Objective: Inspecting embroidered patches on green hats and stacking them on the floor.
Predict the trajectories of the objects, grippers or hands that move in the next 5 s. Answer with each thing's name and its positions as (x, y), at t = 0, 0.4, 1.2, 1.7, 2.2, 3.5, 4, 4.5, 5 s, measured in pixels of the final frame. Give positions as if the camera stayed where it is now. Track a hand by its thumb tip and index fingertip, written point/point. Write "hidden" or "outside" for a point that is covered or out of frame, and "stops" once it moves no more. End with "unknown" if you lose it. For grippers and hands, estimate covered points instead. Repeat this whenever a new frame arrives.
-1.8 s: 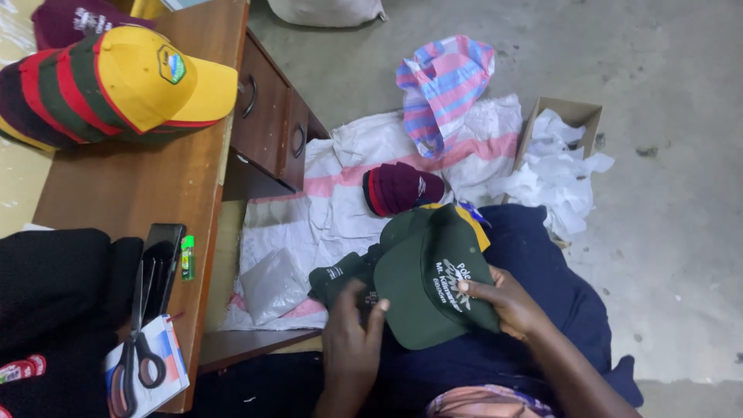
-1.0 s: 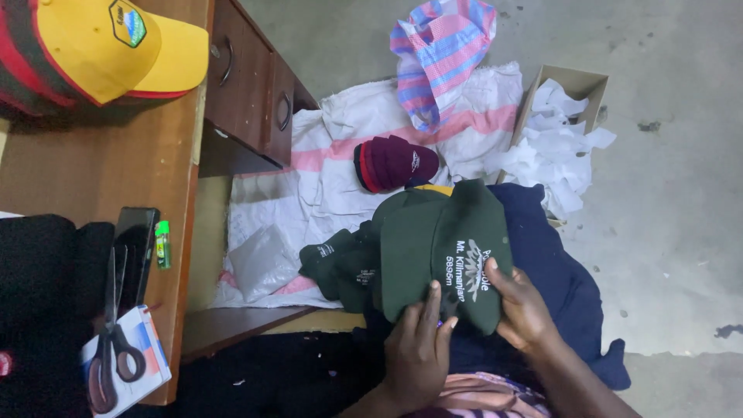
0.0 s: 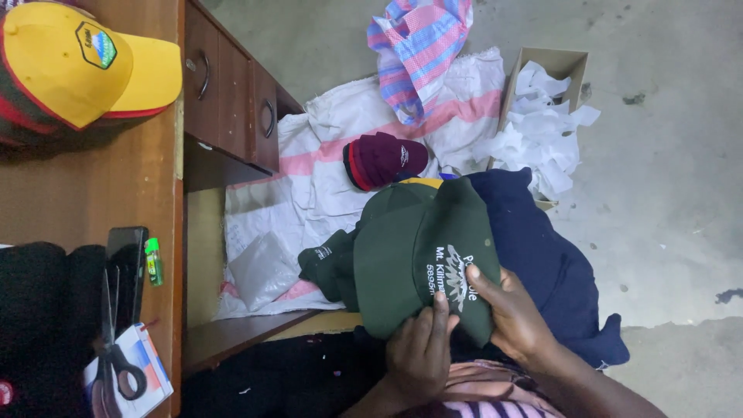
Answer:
right hand: (474, 272)/(455, 273) (470, 280)/(454, 277) (457, 286)/(449, 281) (458, 284)/(447, 282) (458, 286)/(447, 283) (459, 283)/(450, 283) (459, 283)/(450, 283) (460, 280)/(450, 280) (465, 278)/(449, 282)

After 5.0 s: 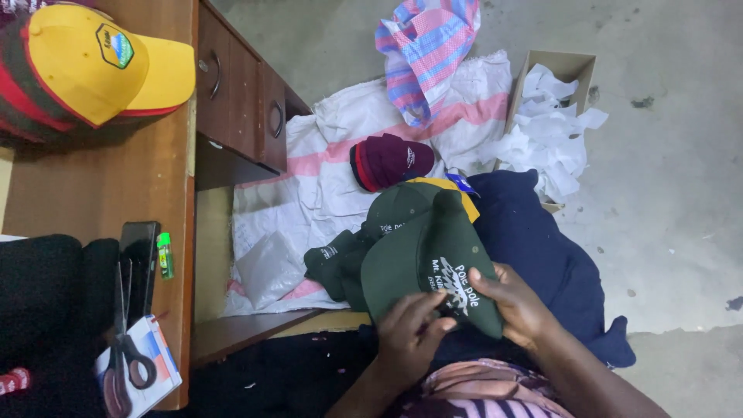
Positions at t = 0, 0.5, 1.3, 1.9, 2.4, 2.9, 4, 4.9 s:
green embroidered cap: (431, 267) (428, 266) (436, 258) (446, 271) (451, 267) (453, 265) (439, 267) (445, 256)
small purple thread snips: hidden hidden (344, 282) (370, 293) (374, 288) (423, 322) (464, 322) (463, 318)
left hand: (449, 321)/(439, 295) (459, 319)/(437, 299) (381, 282)/(345, 259) (396, 300)/(383, 264) (399, 295)/(382, 253) (435, 320)/(424, 273) (466, 334)/(456, 292) (463, 332)/(456, 291)
right hand: (472, 275)/(456, 279) (482, 267)/(456, 268) (487, 256)/(462, 255) (492, 265)/(474, 272) (505, 270)/(478, 281) (482, 298)/(470, 265) (478, 317)/(465, 293) (482, 314)/(471, 292)

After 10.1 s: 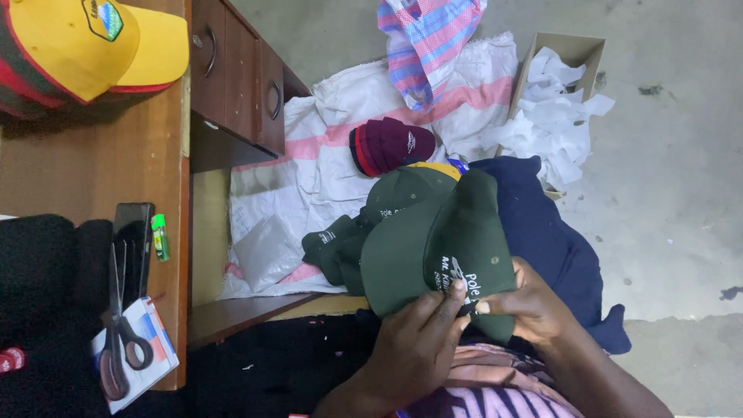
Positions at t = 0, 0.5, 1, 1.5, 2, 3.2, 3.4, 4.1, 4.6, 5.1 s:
green embroidered cap: (442, 253) (439, 252) (439, 254) (441, 251) (438, 261) (312, 260) stops
green embroidered cap: (406, 192) (406, 192) (406, 192) (406, 192) (406, 192) (406, 192) (417, 228) (421, 251) (418, 320) (443, 272)
small purple thread snips: (466, 310) (465, 310) (464, 310) (461, 305) (458, 300) (380, 202) (373, 194) (368, 222) hidden hidden
left hand: (461, 322)/(458, 287) (464, 323)/(459, 283) (462, 323)/(460, 282) (454, 314)/(459, 281) (455, 309)/(453, 274) (339, 230)/(339, 218) (382, 196)/(390, 184) (375, 222)/(383, 213) (425, 283)/(424, 276) (429, 285)/(416, 247)
right hand: (484, 309)/(474, 282) (484, 310)/(471, 283) (486, 309)/(471, 281) (482, 307)/(472, 285) (480, 301)/(466, 276) (443, 287)/(445, 224) (450, 308)/(419, 255) (447, 319)/(430, 278) (460, 326)/(473, 278) (478, 279)/(464, 274)

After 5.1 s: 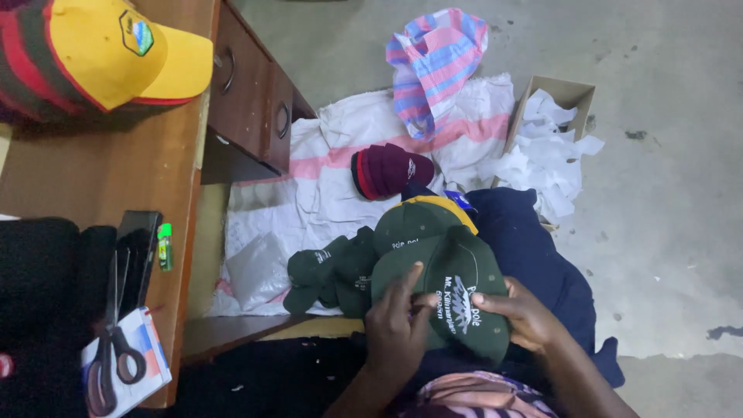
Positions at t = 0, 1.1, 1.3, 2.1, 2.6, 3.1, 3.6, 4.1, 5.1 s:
left hand: (431, 306)/(419, 268) (458, 333)/(461, 302) (456, 333)/(460, 303) (460, 335)/(466, 306) (461, 337)/(466, 308) (460, 336)/(465, 307) stops
right hand: (477, 301)/(462, 296) (483, 303)/(467, 307) (484, 304)/(469, 309) (483, 307)/(470, 308) (487, 311)/(474, 310) (486, 312)/(474, 310) (486, 304)/(469, 305) (489, 306)/(471, 309) (487, 309)/(473, 311)

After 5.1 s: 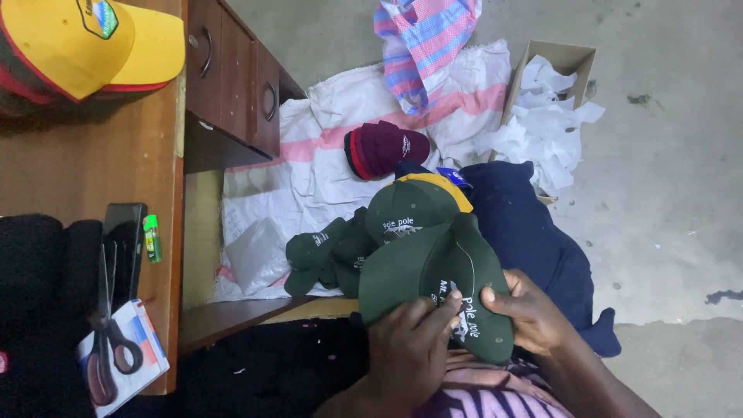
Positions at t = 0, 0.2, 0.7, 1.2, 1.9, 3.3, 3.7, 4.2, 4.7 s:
right hand: (484, 295)/(469, 296) (486, 293)/(469, 298) (488, 292)/(466, 298) (499, 276)/(473, 272) (492, 278)/(465, 280) (490, 281)/(469, 283) (497, 287)/(464, 287) (494, 283)/(465, 292) (499, 285)/(464, 294)

